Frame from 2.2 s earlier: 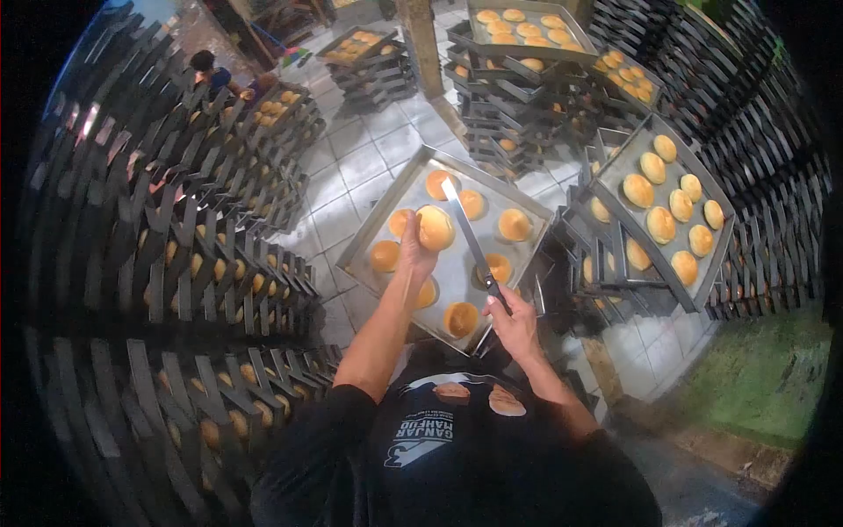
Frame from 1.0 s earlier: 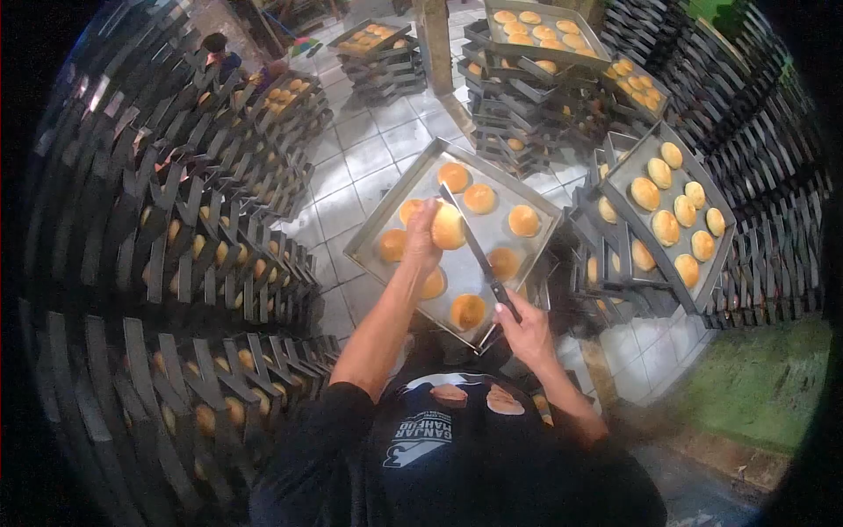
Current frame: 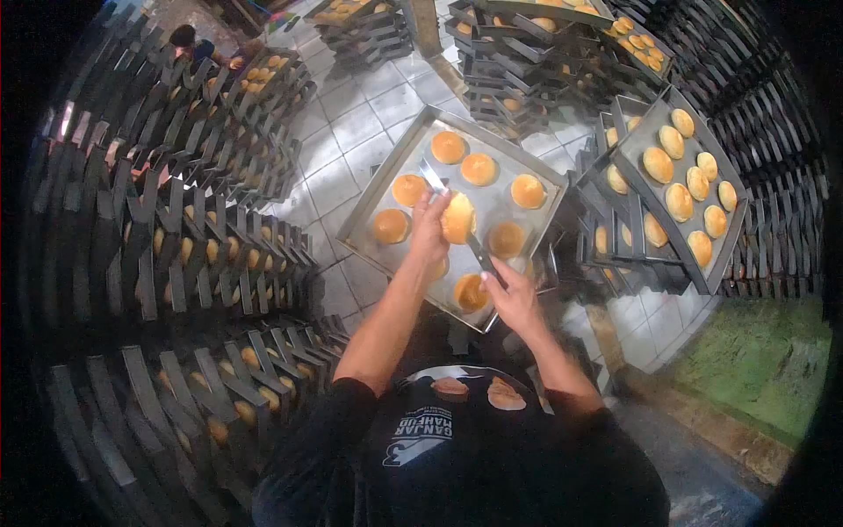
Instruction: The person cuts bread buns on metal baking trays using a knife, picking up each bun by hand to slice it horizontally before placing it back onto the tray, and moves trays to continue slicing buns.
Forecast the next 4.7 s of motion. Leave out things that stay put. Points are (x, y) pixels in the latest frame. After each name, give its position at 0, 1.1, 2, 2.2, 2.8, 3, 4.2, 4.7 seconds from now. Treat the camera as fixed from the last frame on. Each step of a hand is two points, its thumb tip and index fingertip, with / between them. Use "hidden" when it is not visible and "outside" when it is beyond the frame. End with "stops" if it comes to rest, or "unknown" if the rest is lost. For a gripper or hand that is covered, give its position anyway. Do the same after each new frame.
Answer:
long knife with black handle: (472, 241) (528, 280) (519, 211) (519, 221) (526, 212) (518, 244) (500, 242) (527, 280)
golden bread bun: (478, 169) (481, 167) (469, 174) (470, 177) (499, 214) (481, 208) (473, 193) (477, 179)
left hand: (446, 191)/(447, 182) (482, 159)/(468, 169) (436, 147)/(460, 144) (440, 150)/(462, 148) (491, 184)/(498, 186) (478, 179)/(484, 182) (462, 157)/(468, 166) (447, 136)/(431, 139)
right hand: (488, 279)/(490, 262) (538, 329)/(539, 321) (539, 279)/(539, 254) (541, 290)/(542, 264) (544, 275)/(540, 253) (539, 306)/(540, 281) (522, 289)/(521, 277) (540, 328)/(542, 318)

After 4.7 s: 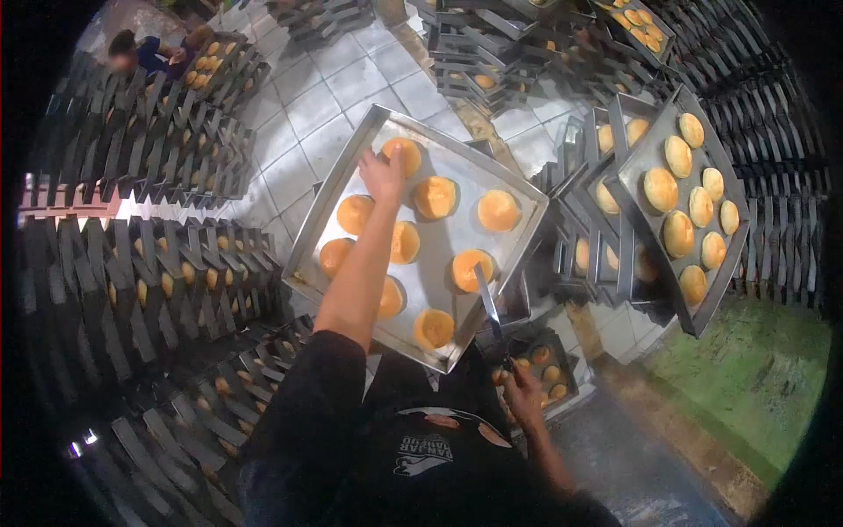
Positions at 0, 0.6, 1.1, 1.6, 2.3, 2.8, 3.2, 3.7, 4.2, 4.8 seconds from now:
long knife with black handle: (494, 319) (477, 261) (433, 320) (441, 344) (443, 331) (445, 326) (432, 299) (449, 323) (472, 382) (528, 414)
golden bread bun: (400, 157) (395, 185) (365, 239) (384, 260) (400, 262) (405, 254) (407, 238) (384, 169) stops
left hand: (397, 147)/(379, 148) (373, 172)/(386, 161) (312, 221)/(345, 217) (340, 243)/(368, 239) (372, 242)/(393, 237) (386, 234)/(397, 222) (386, 215)/(396, 203) (353, 151)/(368, 153) (389, 184)/(373, 158) (436, 309)/(421, 278)
right hand: (505, 375)/(508, 360) (491, 340)/(497, 310) (465, 390)/(472, 360) (471, 403)/(476, 378) (475, 391)/(477, 364) (471, 385)/(474, 356) (458, 359)/(459, 331) (469, 381)/(468, 365) (461, 434)/(468, 421) (513, 456)/(510, 446)

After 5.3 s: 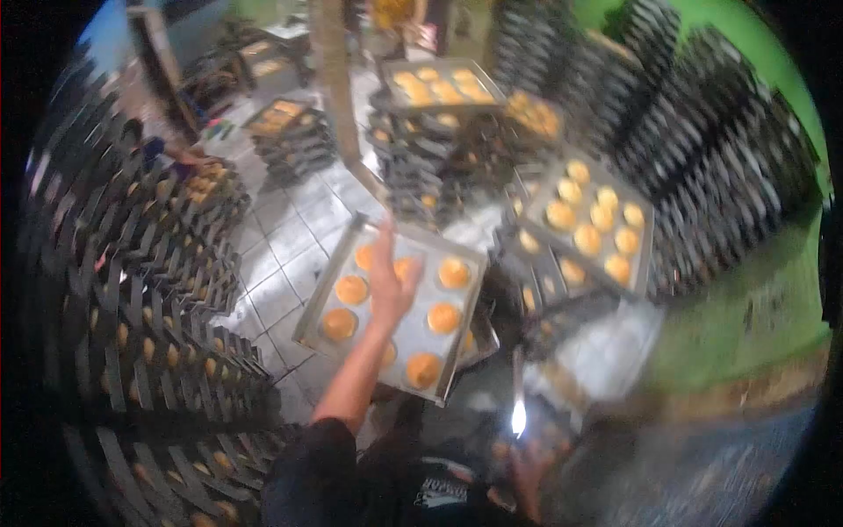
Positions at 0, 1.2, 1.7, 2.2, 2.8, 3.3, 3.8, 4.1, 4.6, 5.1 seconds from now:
long knife with black handle: (519, 402) outside (569, 514) (561, 475) (532, 373) (509, 325) (522, 302) (487, 279) (419, 282) (433, 284)
metal baking tray with nine buns: hidden (530, 445) (550, 449) (541, 424) (402, 300) stops
golden bread bun: hidden (531, 475) (543, 485) (568, 483) (466, 337) (456, 329) (476, 329) (445, 301) (387, 285) (404, 286)
golden bread bun: hidden (518, 463) (536, 471) (537, 473) (423, 343) (419, 338) stops
golden bread bun: hidden (498, 449) (518, 458) (489, 469) (370, 368) (371, 360) stops
golden bread bun: hidden (513, 432) (540, 434) (504, 419) (352, 318) stops
left hand: (419, 257)/(388, 221) (498, 442)/(487, 446) (514, 451)/(506, 449) (464, 464)/(460, 455) (342, 374)/(341, 378) (431, 326)/(416, 307) (483, 338)/(467, 311) (446, 296)/(437, 286) (357, 269)/(373, 263) (375, 266)/(389, 262)
right hand: (513, 450)/(519, 440) outside (558, 526)/outside (623, 491)/(622, 489) (529, 418)/(529, 414) (514, 369)/(513, 366) (533, 332)/(529, 327) (504, 322)/(498, 315) (456, 330)/(451, 309) (471, 333)/(466, 314)

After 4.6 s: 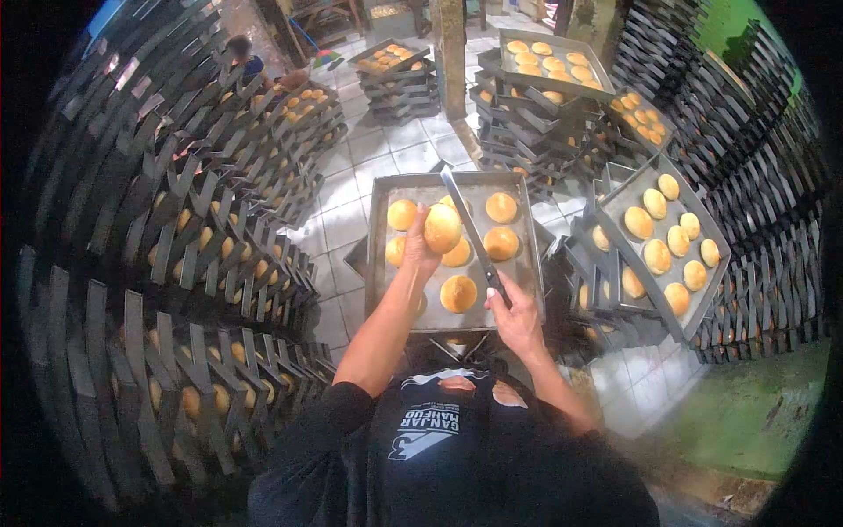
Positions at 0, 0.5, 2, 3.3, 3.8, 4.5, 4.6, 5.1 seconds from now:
long knife with black handle: (473, 235) (485, 240) (489, 245) (485, 275) (497, 280) (551, 355) (546, 344) (491, 262)
golden bread bun: (441, 228) (458, 234) (467, 240) (466, 237) (493, 251) (514, 299) stops
left hand: (419, 206)/(437, 206) (437, 208)/(453, 210) (439, 213)/(463, 206) (443, 217)/(458, 219) (466, 234)/(485, 233) (496, 266)/(489, 263) (472, 270)/(460, 259) (475, 299)/(460, 282)
right hand: (494, 293)/(497, 272) (506, 302)/(509, 281) (503, 288)/(501, 270) (505, 319)/(504, 301) (510, 320)/(511, 302) (562, 404)/(559, 400) (559, 387)/(558, 377) (511, 312)/(507, 301)

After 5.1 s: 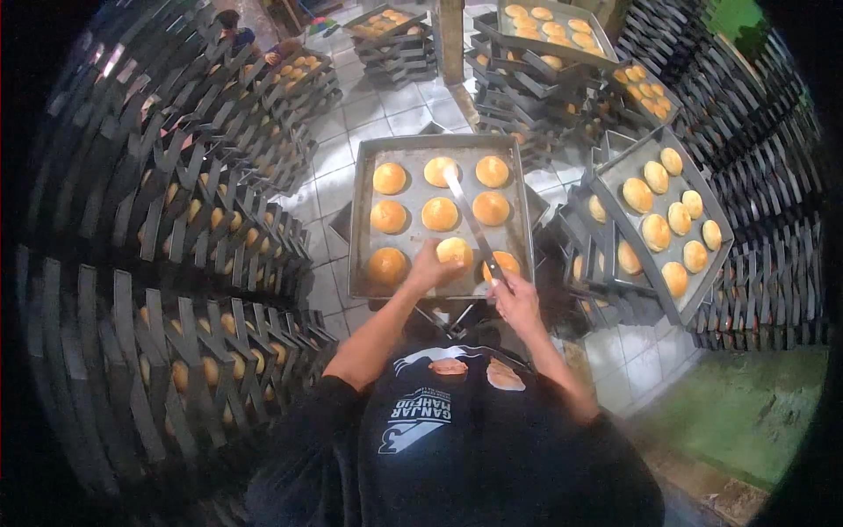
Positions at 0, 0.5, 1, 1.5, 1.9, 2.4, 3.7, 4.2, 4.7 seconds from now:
long knife with black handle: (476, 228) (448, 220) (457, 220) (460, 242) (459, 253) (457, 258) (513, 278) (424, 236) (430, 224)
golden bread bun: (453, 254) (415, 213) (428, 212) (423, 223) (421, 229) (426, 228) (446, 262) stops
golden bread bun: (386, 265) (386, 265) (386, 265) (386, 265) (386, 265) (386, 265) (392, 264) (397, 255) (390, 211)
left hand: (460, 266)/(446, 248) (392, 194)/(405, 195) (414, 193)/(424, 188) (420, 201)/(424, 190) (423, 206)/(425, 190) (427, 212)/(430, 193) (398, 245)/(385, 233) (400, 247)/(396, 235) (373, 195)/(387, 191)
right hand: (496, 282)/(492, 270) (471, 272)/(469, 256) (482, 274)/(481, 253) (486, 294)/(486, 274) (487, 302)/(483, 282) (486, 308)/(483, 289) (529, 335)/(522, 333) (453, 283)/(449, 270) (458, 277)/(455, 258)

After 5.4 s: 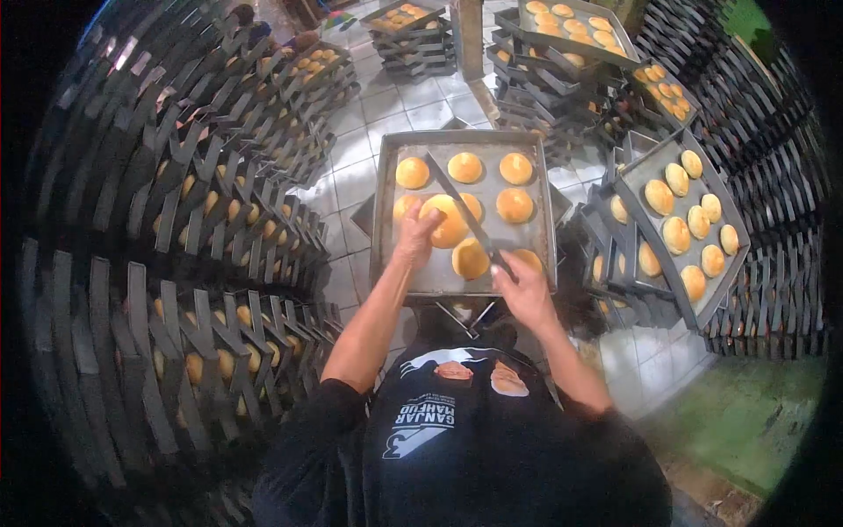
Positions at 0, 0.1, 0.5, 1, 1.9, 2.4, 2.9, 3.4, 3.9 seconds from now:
long knife with black handle: (468, 216) (465, 201) (465, 208) (471, 227) (457, 247) (500, 302) (483, 242) (452, 188) (463, 206)
golden bread bun: (444, 220) (449, 219) (455, 225) (437, 218) (443, 228) (408, 262) (416, 266) stops
golden bread bun: (404, 209) (404, 209) (404, 209) (404, 209) (404, 209) (404, 209) (422, 208) (427, 199) (437, 201)
left hand: (438, 208)/(439, 196) (441, 208)/(443, 195) (452, 215)/(451, 202) (437, 208)/(438, 195) (434, 212)/(441, 207) (399, 236)/(400, 239) (435, 213)/(413, 208) (397, 184)/(418, 180) (408, 183)/(425, 179)
right hand: (495, 271)/(499, 254) (492, 252)/(493, 240) (504, 254)/(502, 243) (513, 267)/(512, 252) (481, 282)/(479, 269) (533, 338)/(531, 343) (509, 295)/(504, 289) (477, 228)/(482, 213) (493, 253)/(498, 234)

